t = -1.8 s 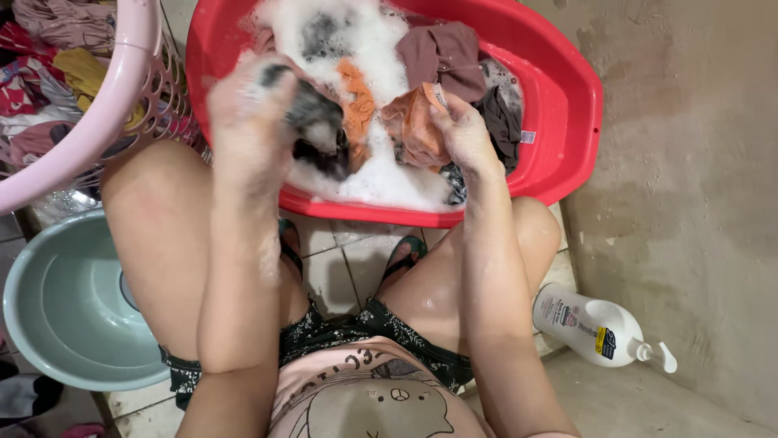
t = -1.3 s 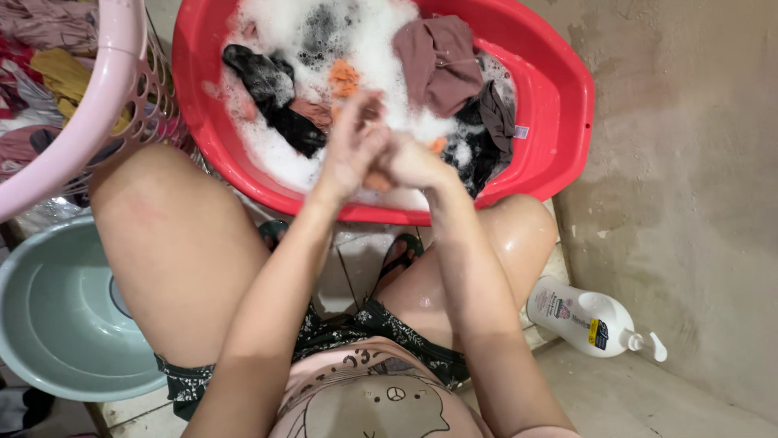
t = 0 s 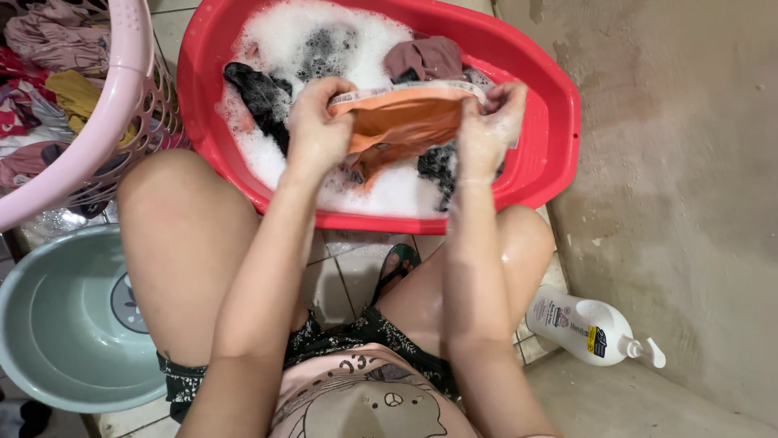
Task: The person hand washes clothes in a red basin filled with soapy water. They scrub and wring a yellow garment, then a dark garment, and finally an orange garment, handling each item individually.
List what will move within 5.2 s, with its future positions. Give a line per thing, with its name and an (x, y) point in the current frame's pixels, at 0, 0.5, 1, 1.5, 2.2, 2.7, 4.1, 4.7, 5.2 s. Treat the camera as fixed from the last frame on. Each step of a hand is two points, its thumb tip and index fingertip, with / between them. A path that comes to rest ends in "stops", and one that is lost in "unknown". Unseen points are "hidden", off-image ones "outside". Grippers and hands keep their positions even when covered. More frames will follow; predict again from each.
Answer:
orange garment: (399, 124) (362, 169) (385, 165) (403, 137) (381, 135) (368, 153) (377, 147) (372, 197) (370, 167)
left hand: (344, 119)/(352, 102) (355, 82)/(359, 66) (365, 104)/(358, 86) (340, 104)/(343, 102) (367, 141)/(358, 96) (417, 179)/(413, 171) (426, 158)/(423, 149) (399, 107)/(391, 116) (377, 113)/(368, 91)
right hand: (472, 99)/(485, 99) (362, 149)/(347, 136) (396, 125)/(406, 150) (494, 111)/(493, 134) (386, 166)/(392, 108) (391, 133)/(375, 136) (403, 129)/(383, 114) (384, 131)/(367, 133) (397, 126)/(381, 130)

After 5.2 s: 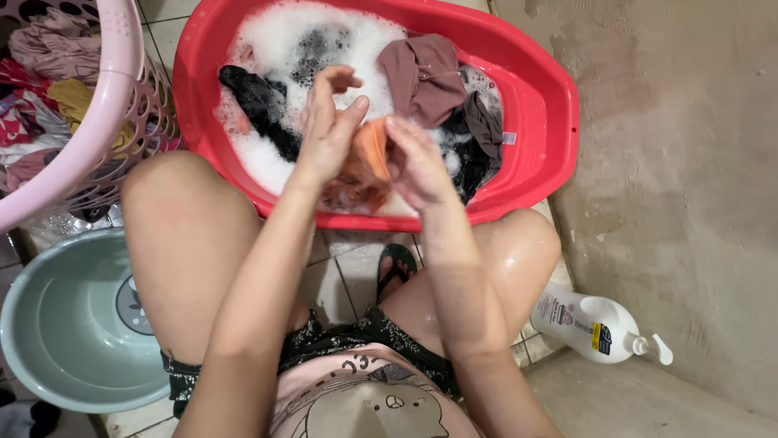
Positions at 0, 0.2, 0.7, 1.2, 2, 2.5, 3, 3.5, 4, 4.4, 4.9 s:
orange garment: (365, 164) (370, 155) (373, 135) (355, 160) (353, 148) (368, 154) (406, 101) (355, 117) (337, 114) (331, 107) (382, 133)
left hand: (370, 110)/(360, 88) (388, 160)/(377, 147) (356, 111)/(353, 118) (419, 162)/(415, 161) (320, 175)/(314, 166) (338, 167)/(335, 158) (417, 75)/(427, 55) (427, 75)/(424, 79) (431, 103)/(421, 104) (407, 54)/(400, 68) (429, 28)/outside
right hand: (391, 123)/(375, 127) (386, 136)/(379, 126) (475, 142)/(458, 141) (398, 123)/(390, 128) (373, 203)/(370, 195) (395, 177)/(405, 149) (501, 62)/(453, 44) (423, 65)/(398, 66) (409, 72)/(396, 87) (413, 85)/(391, 74) (413, 86)/(384, 87)

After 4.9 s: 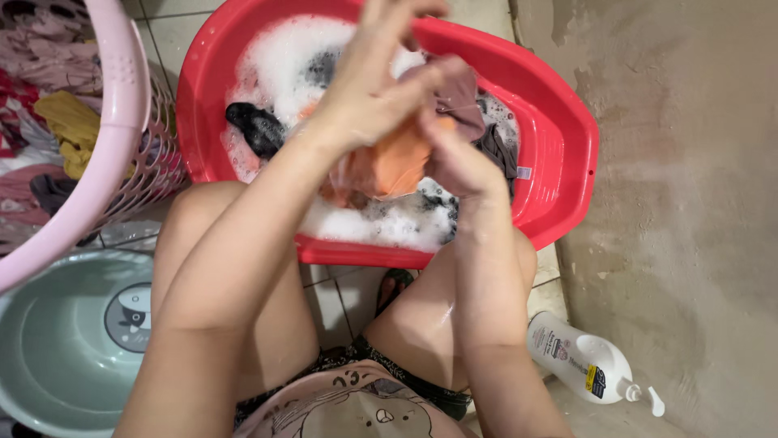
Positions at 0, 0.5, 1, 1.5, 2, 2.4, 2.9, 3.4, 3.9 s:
orange garment: (391, 161) (428, 98) (379, 135) (371, 137) (426, 125) (437, 120) (384, 135) (392, 124) (408, 118)
left hand: (456, 78)/(438, 17) (407, 86)/(419, 102) (457, 140)/(443, 142) (414, 103)/(405, 90) (403, 137)/(407, 73) (450, 156)/(451, 134) (462, 158)/(452, 154) (388, 52)/(363, 20) (386, 68)/(401, 57)
right hand: (428, 118)/(396, 113) (479, 84)/(431, 67) (441, 99)/(401, 88) (449, 95)/(404, 86) (501, 100)/(449, 70) (452, 110)/(428, 81) (424, 106)/(397, 92) (455, 94)/(420, 82) (510, 96)/(472, 88)

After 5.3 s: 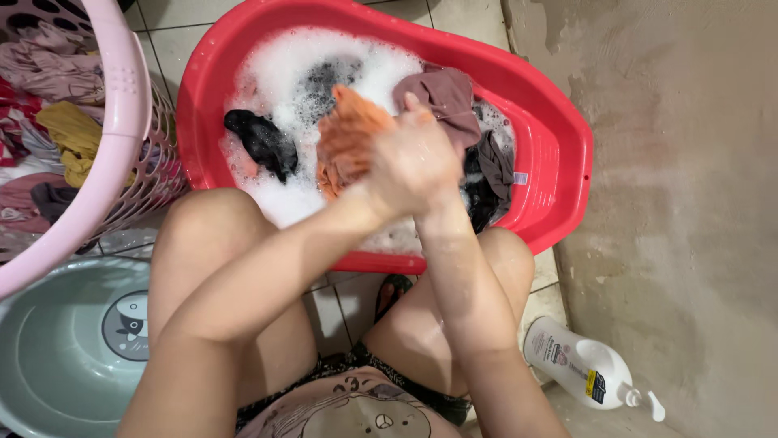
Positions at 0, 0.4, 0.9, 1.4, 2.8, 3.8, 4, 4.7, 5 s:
orange garment: (353, 136) (385, 132) (367, 116) (377, 165) (410, 91) (361, 137) (379, 153) (487, 115) (474, 86)
left hand: (443, 150)/(430, 151) (392, 52)/(382, 13) outside (428, 84)/(425, 90) (415, 81)/(420, 59) (457, 159)/(449, 160) (397, 51)/(383, 69) (406, 123)/(406, 104) (390, 40)/(397, 12)
right hand: (420, 108)/(397, 92) (437, 116)/(413, 83) (462, 169)/(466, 150) (396, 105)/(389, 99) (531, 88)/(509, 67) (418, 117)/(410, 90) (408, 112)/(383, 119) (554, 123)/(547, 78) (620, 128)/(594, 65)

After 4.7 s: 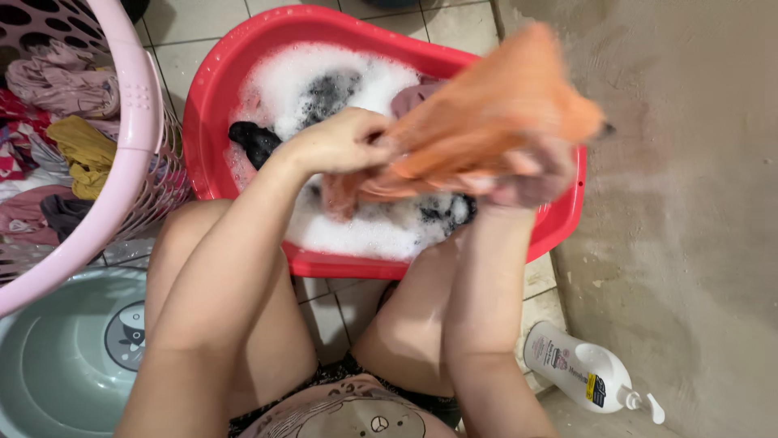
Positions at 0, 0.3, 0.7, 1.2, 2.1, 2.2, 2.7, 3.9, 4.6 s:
orange garment: (474, 128) (461, 101) (430, 129) (376, 140) (358, 153) (382, 178) (403, 136) (343, 129) (352, 154)
left hand: (397, 136)/(396, 119) (380, 62)/(386, 36) (409, 122)/(397, 79) (439, 171)/(439, 158) (443, 201)/(432, 201) (397, 112)/(388, 112) (385, 103)/(381, 65) (403, 127)/(391, 133) (336, 35)/(327, 7)
right hand: (537, 134)/(529, 92) (599, 138)/(572, 79) (482, 118)/(460, 86) (427, 118)/(405, 97) (414, 120)/(394, 108) (447, 116)/(425, 105) (512, 111)/(419, 101) (390, 125)/(371, 114) (413, 113)/(387, 100)

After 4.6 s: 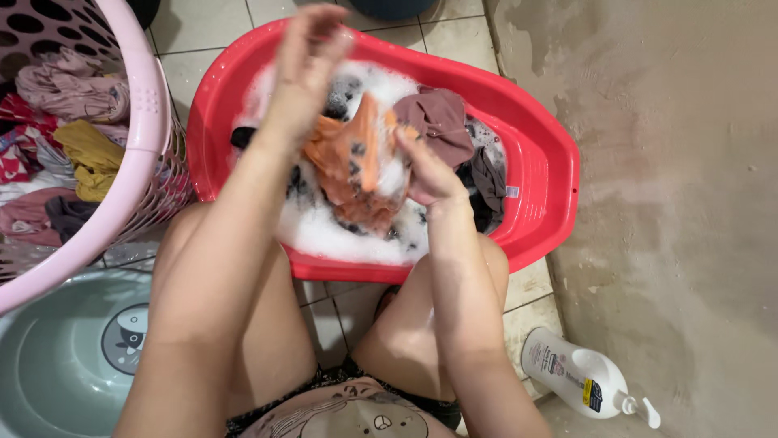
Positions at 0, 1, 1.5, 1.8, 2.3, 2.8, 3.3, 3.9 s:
orange garment: (359, 158) (347, 155) (376, 182) (373, 138) (402, 125) (357, 153) (372, 149) (391, 148)
left hand: (349, 46)/(342, 21) (429, 159)/(421, 162) (386, 110)/(381, 115) (306, 7)/(297, 15) (378, 72)/(385, 56) (427, 154)/(418, 152) (440, 177)/(434, 181) (390, 97)/(374, 52)
right hand: (418, 121)/(394, 109) (449, 144)/(391, 118) (466, 128)/(396, 106) (497, 108)/(419, 86) (520, 133)/(448, 95) (458, 142)/(398, 115) (456, 135)/(390, 114) (503, 113)/(416, 96)

